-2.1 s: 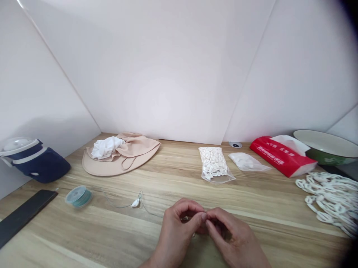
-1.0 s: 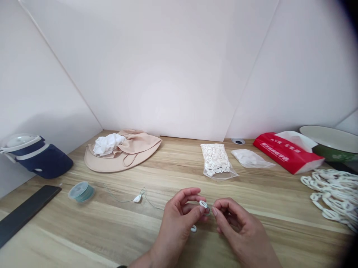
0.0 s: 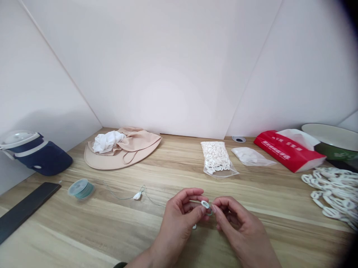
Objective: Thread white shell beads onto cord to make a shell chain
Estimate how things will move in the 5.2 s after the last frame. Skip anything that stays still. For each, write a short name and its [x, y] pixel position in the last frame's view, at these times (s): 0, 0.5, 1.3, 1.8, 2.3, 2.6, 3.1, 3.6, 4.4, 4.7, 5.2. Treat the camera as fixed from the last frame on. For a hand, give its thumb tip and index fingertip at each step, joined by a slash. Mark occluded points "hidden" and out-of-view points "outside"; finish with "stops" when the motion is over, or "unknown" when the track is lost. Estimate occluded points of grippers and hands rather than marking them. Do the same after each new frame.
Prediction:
left hand: [211, 208]/[204, 194] [210, 203]/[208, 200] [212, 209]/[208, 197] [210, 209]/[206, 193] [210, 209]/[207, 194] [212, 211]/[209, 196] [213, 211]/[210, 198] [208, 205]/[210, 207] [212, 210]/[207, 198] [212, 207]/[208, 202] [210, 207]/[208, 202]

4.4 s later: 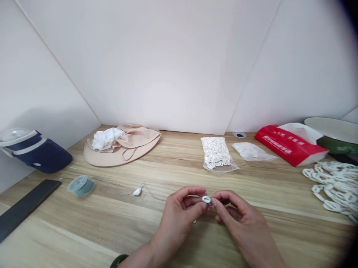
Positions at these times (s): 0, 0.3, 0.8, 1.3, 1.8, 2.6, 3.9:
thin green cord: [158, 199] [158, 199] [158, 199] [158, 200] [158, 200] [153, 207] [165, 216]
white cowrie shell bead: [206, 199] [206, 197] [205, 197] [206, 199] [207, 206] [204, 211] [209, 221]
left hand: [212, 205]/[207, 193] [211, 201]/[208, 197] [209, 202]/[208, 197] [212, 205]/[211, 200] [205, 197]/[210, 207] [193, 187]/[198, 194] [29, 212]/[5, 201]
right hand: [211, 200]/[212, 202] [211, 201]/[211, 202] [215, 203]/[210, 202] [215, 205]/[210, 206] [207, 210]/[206, 205] [211, 205]/[207, 199] [209, 203]/[209, 200]

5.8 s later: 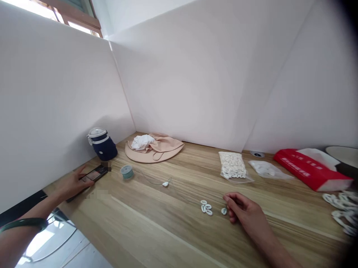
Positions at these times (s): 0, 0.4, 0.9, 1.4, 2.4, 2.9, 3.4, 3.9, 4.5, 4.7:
thin green cord: [187, 199] [189, 199] [178, 185] [220, 192] [221, 195] [184, 182] stops
white cowrie shell bead: [224, 211] [226, 210] [229, 205] [233, 197] [231, 197] [225, 200] [227, 199] stops
white cowrie shell bead: [204, 202] [204, 202] [204, 202] [204, 202] [209, 197] [213, 194] [211, 196] [216, 196] stops
left hand: [97, 176]/[90, 167] [103, 166]/[93, 158] [207, 192]/[215, 197] [206, 194]/[215, 199] [216, 187]/[220, 190] [222, 190]/[221, 191] [217, 185]/[218, 192] [219, 189]/[218, 188] stops
right hand: [223, 196]/[224, 201] [225, 194]/[225, 199] [230, 190]/[229, 196] [236, 188]/[235, 192] [231, 191]/[229, 195] [223, 196]/[220, 202] [227, 193]/[226, 197] [229, 195]/[228, 199] [232, 197]/[232, 199] [231, 198]/[231, 200]

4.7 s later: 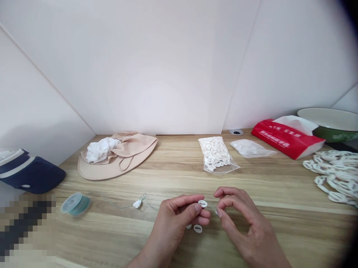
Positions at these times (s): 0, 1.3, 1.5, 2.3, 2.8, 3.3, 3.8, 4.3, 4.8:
thin green cord: [155, 208] [155, 208] [154, 209] [155, 209] [153, 208] [153, 213] [147, 210] [153, 207] [152, 212]
white cowrie shell bead: [217, 212] [219, 214] [218, 215] [232, 237] [232, 237] [217, 218] [188, 200] [185, 208] [182, 215]
white cowrie shell bead: [202, 203] [204, 209] [203, 210] [213, 212] [213, 211] [212, 210] [213, 213] [219, 213] [217, 200]
left hand: [204, 203]/[205, 198] [207, 207]/[206, 199] [205, 207]/[205, 198] [203, 208]/[207, 206] [195, 201]/[201, 193] [207, 209]/[211, 199] [190, 193]/[194, 194] [196, 201]/[200, 200] [195, 212]/[198, 223]
right hand: [221, 209]/[222, 214] [213, 213]/[211, 217] [212, 214]/[211, 219] [212, 215]/[208, 212] [228, 216]/[226, 216] [219, 220]/[208, 211] [214, 214]/[201, 212] [214, 201]/[213, 206] [233, 190]/[227, 192]

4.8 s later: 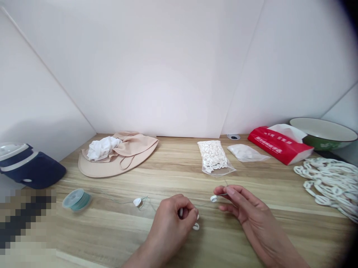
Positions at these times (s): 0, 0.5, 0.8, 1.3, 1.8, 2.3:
thin green cord: [153, 208] [203, 203] [154, 208] [204, 207] [204, 208] [209, 201]
white cowrie shell bead: [181, 212] [182, 209] [182, 206] [183, 202] [186, 210] [196, 199]
white cowrie shell bead: [214, 199] [194, 209] [194, 209] [194, 209] hidden hidden
left hand: [193, 210]/[196, 220] [184, 208]/[193, 207] [199, 203]/[204, 203] [197, 196]/[199, 203] [201, 207]/[205, 213] [200, 199]/[199, 189]
right hand: [229, 189]/[224, 191] [229, 191]/[225, 197] [220, 198]/[219, 207] [207, 212]/[210, 221] [208, 211]/[207, 216] [215, 203]/[214, 208]

